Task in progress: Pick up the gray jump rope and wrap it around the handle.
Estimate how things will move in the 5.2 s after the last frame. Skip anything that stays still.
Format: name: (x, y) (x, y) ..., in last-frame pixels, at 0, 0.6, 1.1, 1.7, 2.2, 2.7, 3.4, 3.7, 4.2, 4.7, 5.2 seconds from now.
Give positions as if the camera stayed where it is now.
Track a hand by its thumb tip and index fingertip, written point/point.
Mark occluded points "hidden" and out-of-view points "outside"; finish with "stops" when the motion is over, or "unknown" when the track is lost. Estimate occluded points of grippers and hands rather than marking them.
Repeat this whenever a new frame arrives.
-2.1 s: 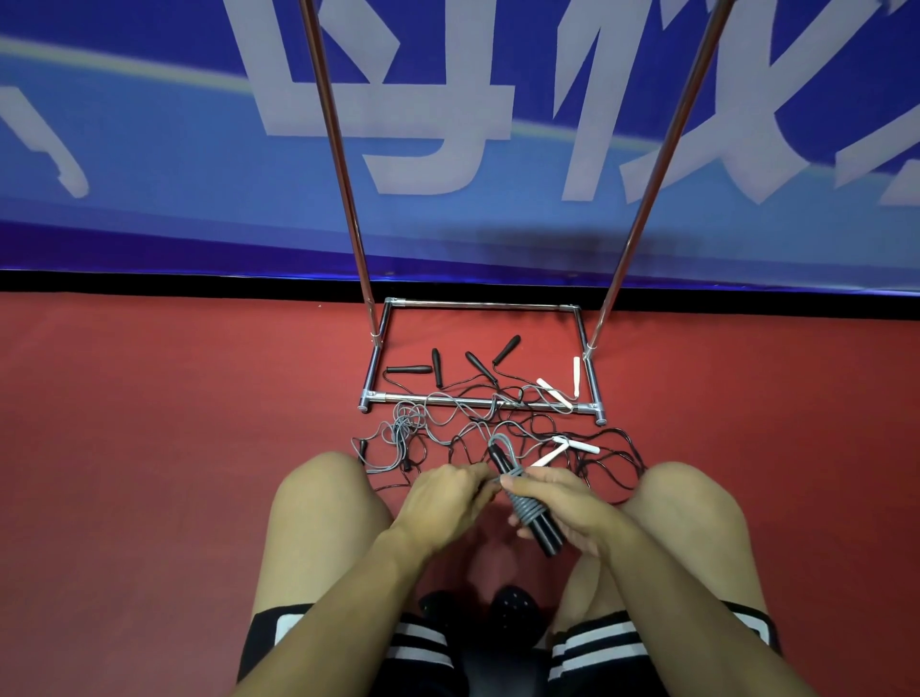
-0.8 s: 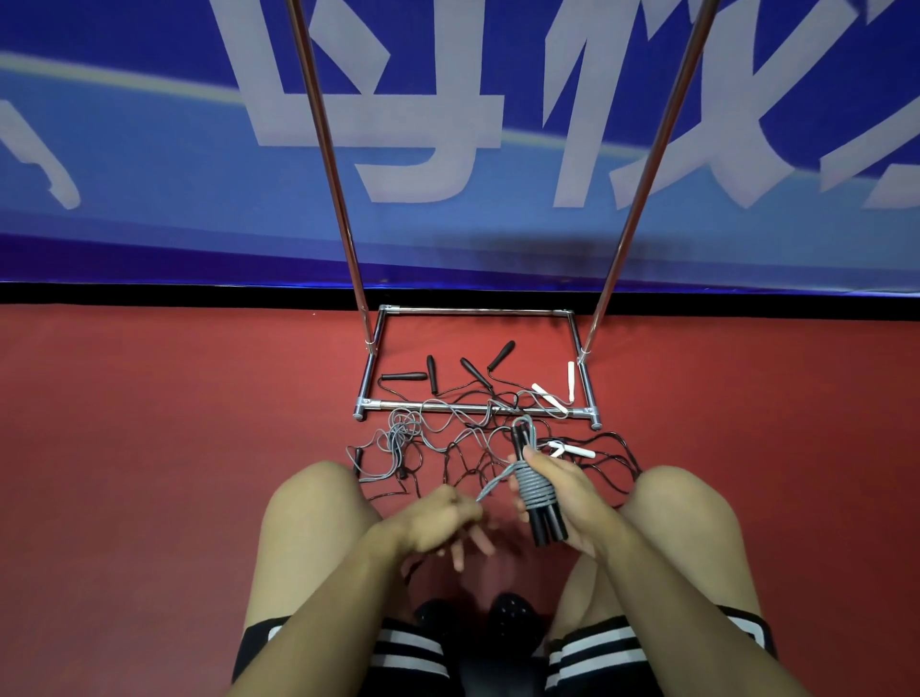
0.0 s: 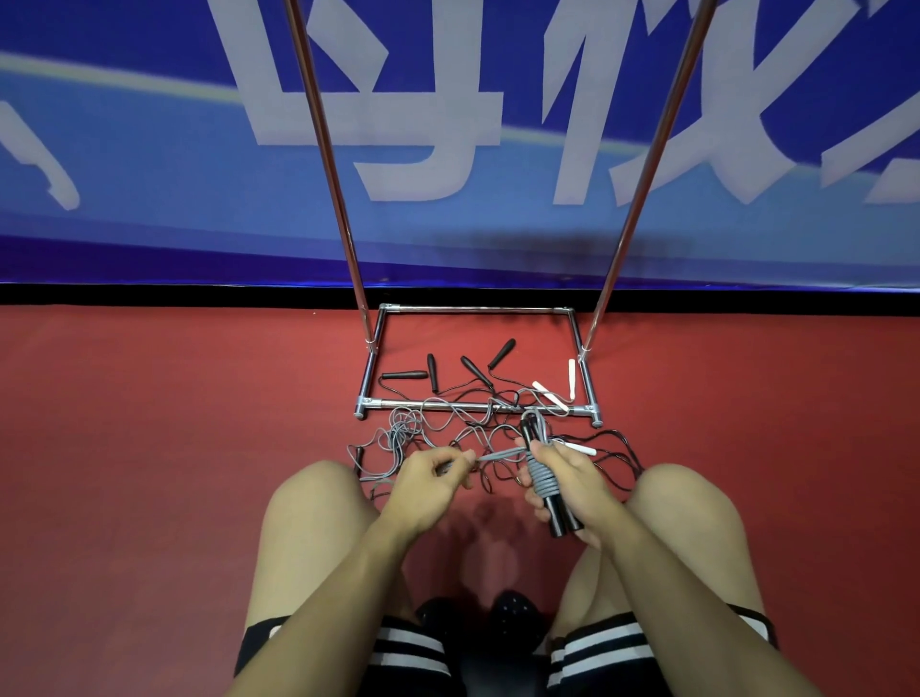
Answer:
gray jump rope with black handles: (546, 477) (553, 472) (545, 475) (539, 477) (528, 482) (525, 501) (523, 499) (523, 505) (514, 498) (505, 493) (506, 486)
left hand: (472, 455)/(474, 478) (483, 467)/(489, 454) (493, 472)/(502, 501) (480, 462)/(489, 473) (488, 467)/(490, 488) (481, 466)/(475, 509) (486, 474)/(488, 503) (482, 483)/(491, 490) (491, 457)/(495, 496) (486, 460)/(485, 491) (486, 454)/(485, 490)
right hand: (529, 447)/(521, 457) (538, 430)/(522, 452) (529, 443)/(514, 452) (522, 450)/(515, 458) (516, 459)/(507, 459) (493, 480)/(496, 476) (508, 466)/(508, 484) (496, 479)/(498, 487) (501, 466)/(490, 478) (484, 505)/(480, 499) (483, 507)/(478, 485)

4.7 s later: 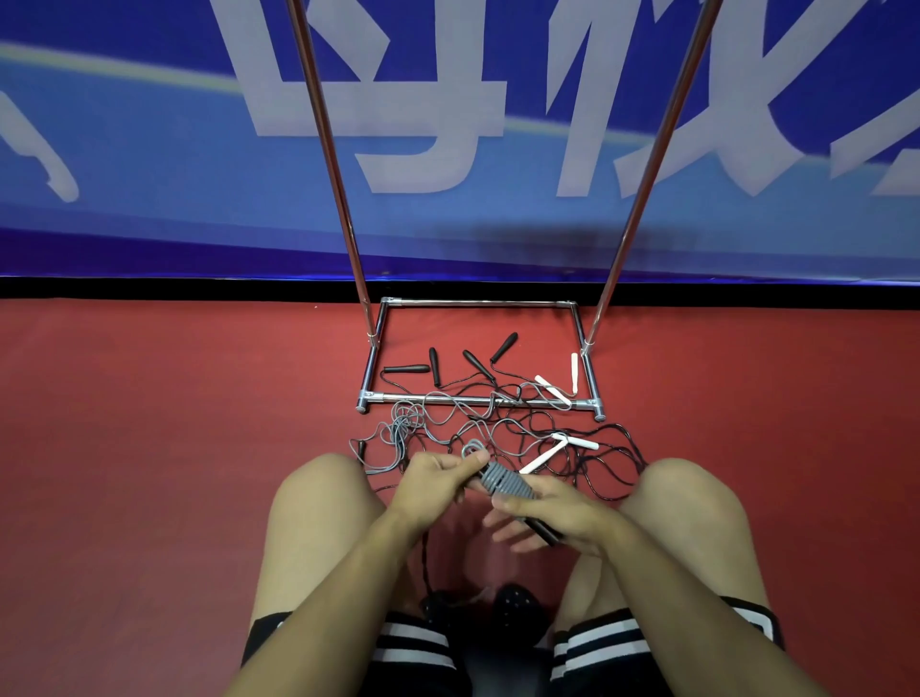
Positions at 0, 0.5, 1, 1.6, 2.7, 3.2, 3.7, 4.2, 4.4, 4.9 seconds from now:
gray jump rope with black handles: (509, 487) (509, 481) (536, 458) (529, 451) (501, 532) (529, 463) (537, 442) (524, 455) (512, 472) (528, 475)
left hand: (489, 454)/(489, 486) (490, 448)/(488, 484) (479, 475)/(497, 502) (482, 461)/(482, 460) (487, 507)/(491, 502) (499, 447)/(510, 456) (491, 449)/(495, 477) (486, 464)/(486, 457) (489, 469)/(493, 462) (491, 469)/(465, 506)
right hand: (488, 500)/(484, 494) (487, 502)/(481, 479) (542, 442)/(515, 460) (532, 444)/(517, 448) (501, 515)/(492, 529) (542, 446)/(500, 464) (541, 433)/(520, 432) (529, 445)/(507, 458) (505, 475)/(496, 477) (504, 492)/(512, 468)

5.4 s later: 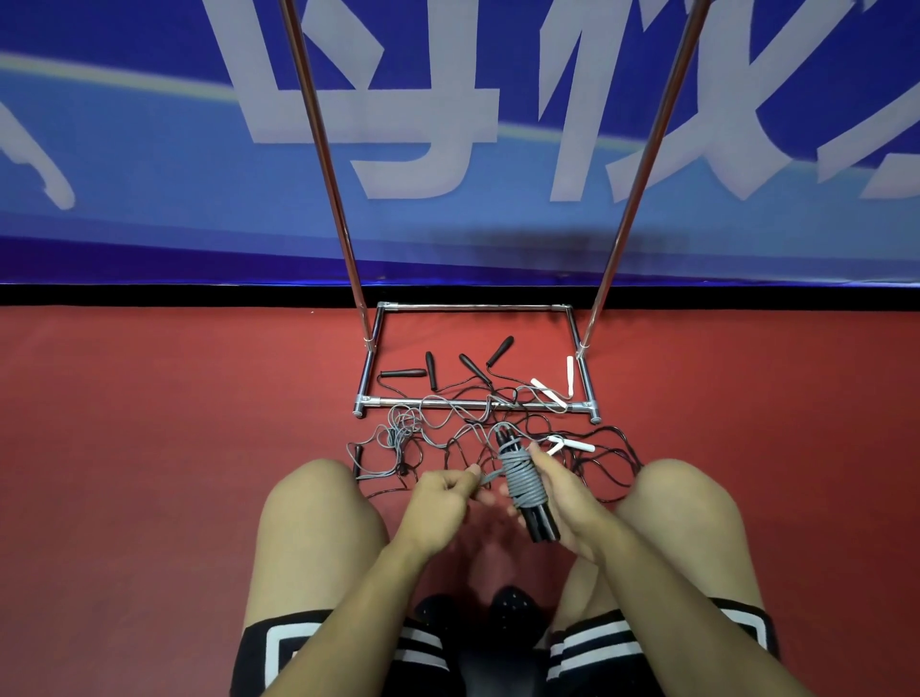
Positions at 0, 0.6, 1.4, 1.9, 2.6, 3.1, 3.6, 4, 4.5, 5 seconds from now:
gray jump rope with black handles: (523, 481) (513, 498) (528, 491) (517, 497) (512, 489) (512, 496) (511, 490) (515, 480) (524, 483) (514, 487)
left hand: (479, 462)/(491, 501) (471, 463)/(503, 495) (490, 466)/(493, 509) (496, 475)/(471, 506) (477, 461)/(497, 487) (496, 467)/(503, 495) (487, 472)/(483, 496) (484, 460)/(489, 489) (486, 462)/(493, 450) (473, 457)/(475, 450)
right hand: (521, 449)/(498, 474) (489, 490)/(498, 475) (494, 488)/(499, 481) (517, 468)/(490, 476) (493, 486)/(507, 462) (485, 497)/(481, 491) (507, 463)/(490, 468) (500, 476)/(507, 454) (502, 471)/(506, 460) (506, 453)/(492, 458)

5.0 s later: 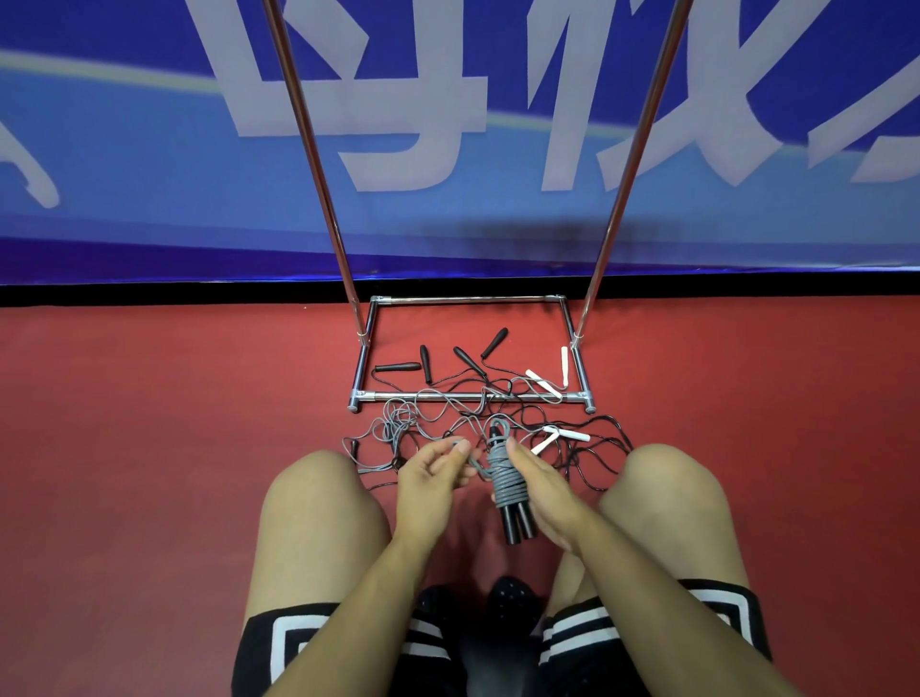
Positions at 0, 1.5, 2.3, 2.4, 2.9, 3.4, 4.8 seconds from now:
gray jump rope with black handles: (507, 477) (505, 489) (514, 489) (516, 489) (520, 494) (521, 505) (520, 511)
left hand: (465, 448)/(468, 441) (456, 435)/(457, 427) (471, 446)/(477, 436) (479, 450)/(482, 440) (481, 454)/(486, 448) (488, 462)/(486, 461) (491, 455)/(485, 455)
right hand: (499, 443)/(486, 449) (491, 452)/(478, 463) (506, 452)/(485, 459) (510, 445)/(485, 460) (519, 433)/(488, 483) (517, 440)/(486, 493) (484, 467)/(476, 485)

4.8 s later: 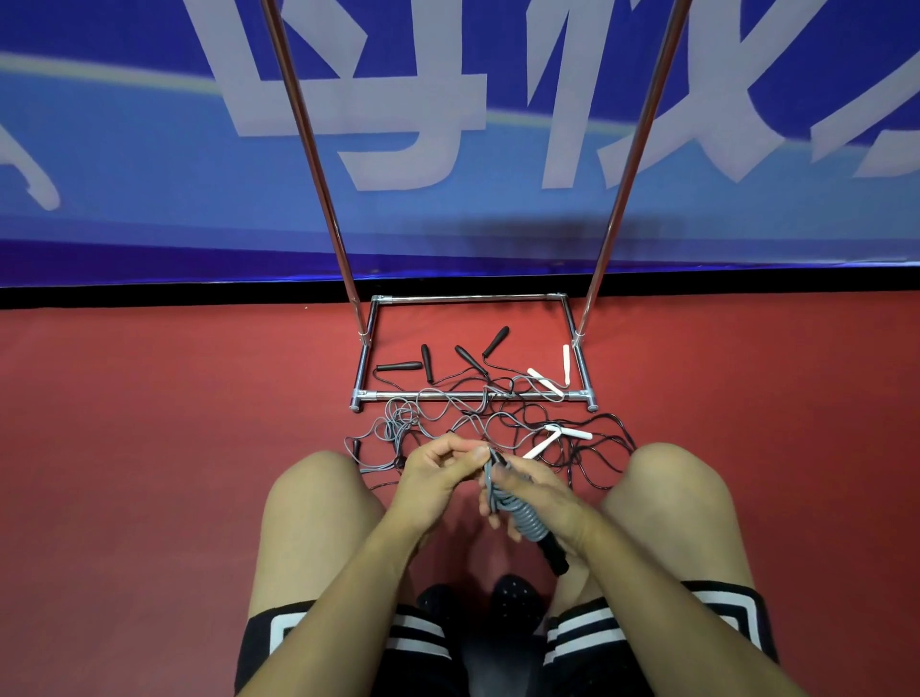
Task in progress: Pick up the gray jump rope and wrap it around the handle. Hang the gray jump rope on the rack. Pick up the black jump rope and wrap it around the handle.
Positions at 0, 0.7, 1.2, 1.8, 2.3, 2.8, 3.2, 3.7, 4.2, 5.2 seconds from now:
gray jump rope with black handles: (522, 510) (514, 481) (520, 459) (483, 264) (405, 52) (345, 21) (337, 38) outside outside outside
left hand: (492, 454)/(486, 454) (496, 447)/(480, 466) (491, 376)/(484, 392) (478, 104)/(478, 140) outside outside outside outside (397, 135)/(376, 119) (440, 371)/(429, 369)
right hand: (486, 466)/(478, 484) (483, 476)/(489, 482) (484, 413)/(485, 425) (490, 150)/(483, 148) outside outside outside outside (450, 151)/(462, 123) (464, 367)/(467, 358)

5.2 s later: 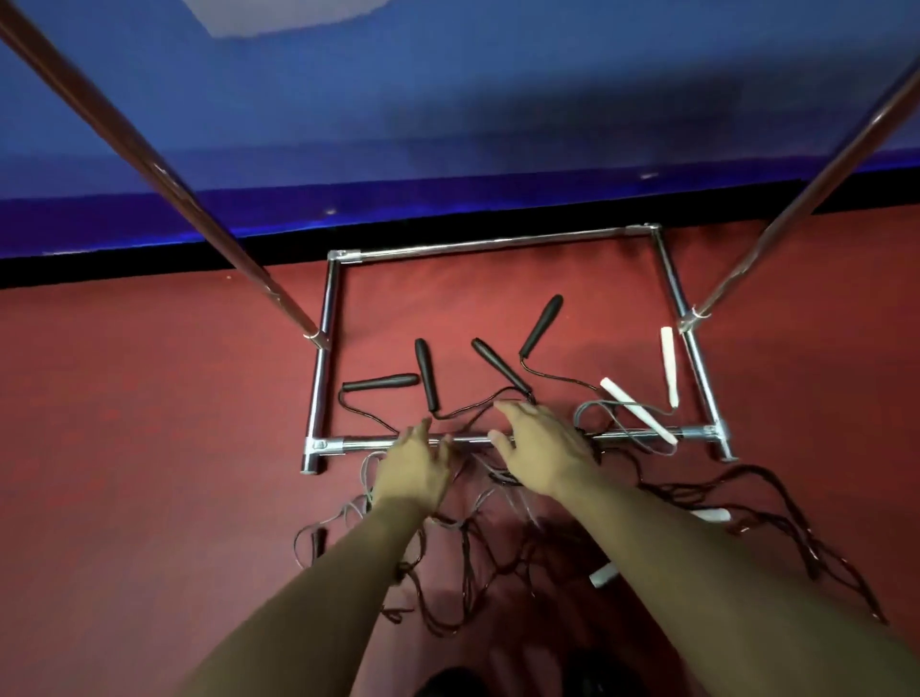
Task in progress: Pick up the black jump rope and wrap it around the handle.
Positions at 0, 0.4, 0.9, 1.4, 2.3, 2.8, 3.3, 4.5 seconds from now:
black jump rope: (405, 379) (411, 374) (420, 340) outside hidden hidden hidden hidden
left hand: (447, 433)/(428, 417) (388, 390)/(376, 373) (422, 339)/(411, 346) outside unknown
right hand: (494, 427)/(497, 398) (412, 388)/(435, 389) (422, 360)/(432, 371) (387, 85)/(392, 43) unknown

